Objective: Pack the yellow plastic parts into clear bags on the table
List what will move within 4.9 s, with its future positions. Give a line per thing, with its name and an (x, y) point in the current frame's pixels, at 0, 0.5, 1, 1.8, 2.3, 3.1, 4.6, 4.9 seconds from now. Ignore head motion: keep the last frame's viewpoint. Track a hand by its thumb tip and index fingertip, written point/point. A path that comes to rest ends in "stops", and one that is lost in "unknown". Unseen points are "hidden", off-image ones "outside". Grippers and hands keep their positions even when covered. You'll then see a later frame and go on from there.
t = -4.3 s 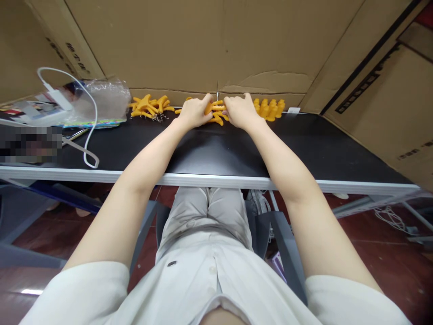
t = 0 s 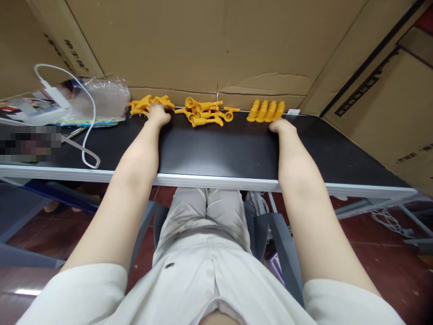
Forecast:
yellow corkscrew T-handle: (218, 120) (218, 120) (218, 120) (218, 120) (218, 120) (222, 118) (204, 106) (204, 106)
yellow corkscrew sleeve: (199, 121) (199, 121) (199, 121) (199, 121) (199, 121) (205, 117) (220, 106) (220, 107)
left hand: (180, 114)/(170, 107) (174, 110)/(170, 107) (173, 100)/(163, 99) (90, 112)/(54, 101) unknown

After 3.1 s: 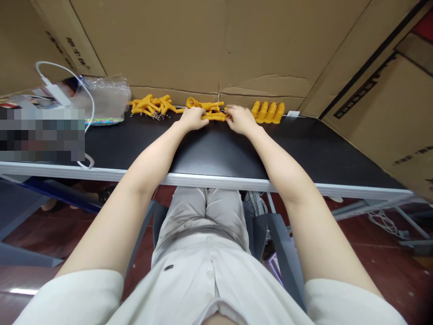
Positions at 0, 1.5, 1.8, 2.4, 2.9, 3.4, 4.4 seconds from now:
yellow corkscrew T-handle: (222, 118) (205, 106) (204, 107) (189, 96) (161, 82) (155, 85) (155, 100)
yellow corkscrew sleeve: (205, 117) (220, 106) (220, 108) (248, 107) (252, 121) stops
left hand: (208, 121)/(207, 119) (204, 111)/(209, 101) (206, 114)/(210, 102) (196, 104)/(197, 95) (192, 106)/(175, 77) (181, 107)/(169, 85) (177, 108)/(164, 100)
right hand: (223, 118)/(220, 112) (223, 110)/(221, 101) (223, 111)/(221, 104) (240, 105)/(244, 104) (248, 115)/(256, 110) (251, 109)/(257, 106) (248, 106)/(255, 107)

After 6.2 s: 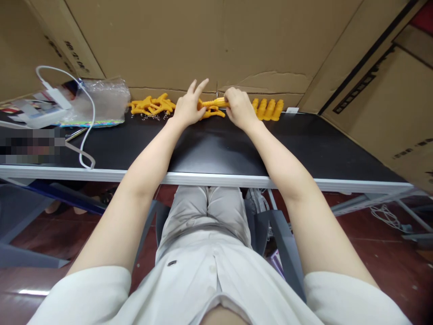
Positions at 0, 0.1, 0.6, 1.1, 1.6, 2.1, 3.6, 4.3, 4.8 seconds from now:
yellow corkscrew T-handle: (201, 104) (200, 106) (201, 96) (204, 105) (204, 105) (195, 100) (157, 98) (161, 99) (162, 99)
yellow corkscrew sleeve: (221, 102) (217, 105) (221, 105) (220, 106) (220, 105) (240, 94) (263, 112) (262, 114) (261, 118)
left hand: (209, 110)/(208, 81) (210, 115)/(208, 89) (202, 108)/(209, 90) (206, 111)/(210, 99) (206, 111)/(210, 99) (200, 108)/(199, 102) (177, 109)/(168, 102) (182, 108)/(181, 94) (191, 124)/(195, 115)
right hand: (230, 104)/(221, 101) (226, 103)/(218, 102) (218, 107)/(218, 99) (224, 109)/(221, 100) (229, 108)/(222, 101) (235, 93)/(237, 93) (259, 104)/(264, 102) (263, 106)/(265, 105) (260, 94)/(258, 100)

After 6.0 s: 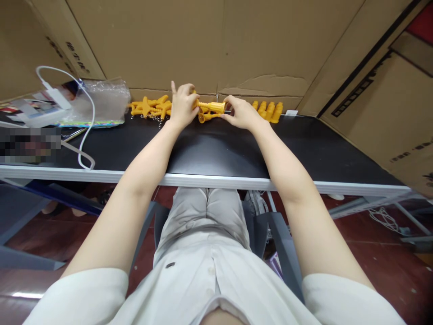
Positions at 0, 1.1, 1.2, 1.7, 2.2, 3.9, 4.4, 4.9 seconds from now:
yellow corkscrew T-handle: (194, 101) (196, 107) (199, 106) (201, 108) (190, 100) (160, 91) (162, 102) (160, 102)
yellow corkscrew sleeve: (216, 107) (216, 107) (217, 109) (220, 112) (238, 96) (271, 112) (269, 116) (268, 120)
left hand: (197, 106)/(205, 99) (197, 113)/(200, 100) (198, 112)/(203, 100) (203, 115)/(206, 102) (196, 107)/(195, 100) (182, 105)/(170, 99) (172, 109)/(167, 99) (204, 120)/(210, 113)
right hand: (217, 117)/(218, 106) (220, 108)/(216, 99) (221, 109)/(216, 104) (217, 116)/(218, 109) (231, 95)/(232, 93) (264, 103)/(268, 103) (269, 103)/(270, 103) (231, 118)/(229, 114)

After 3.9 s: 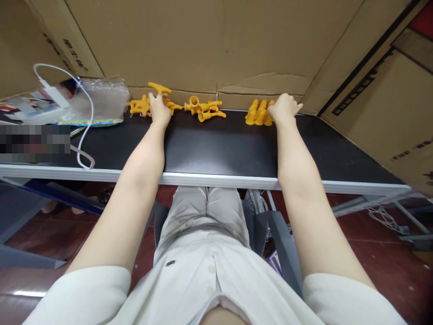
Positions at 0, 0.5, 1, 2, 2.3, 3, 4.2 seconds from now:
yellow corkscrew T-handle: (160, 89) (162, 101) stops
yellow corkscrew with sleeve: (212, 115) (212, 115) (214, 114) (225, 118) (223, 109) (216, 108) (211, 110)
left hand: (181, 104)/(170, 97) (172, 108)/(167, 98) (204, 119)/(210, 112) (202, 124)/(209, 112) (210, 122)/(218, 107) (207, 115)/(211, 99) (213, 108)/(217, 124)
right hand: (264, 101)/(268, 102) (270, 102)/(271, 102) (231, 117)/(229, 112) (224, 123)/(227, 120) (224, 113)/(229, 107) (220, 111)/(218, 105) (223, 103)/(218, 101)

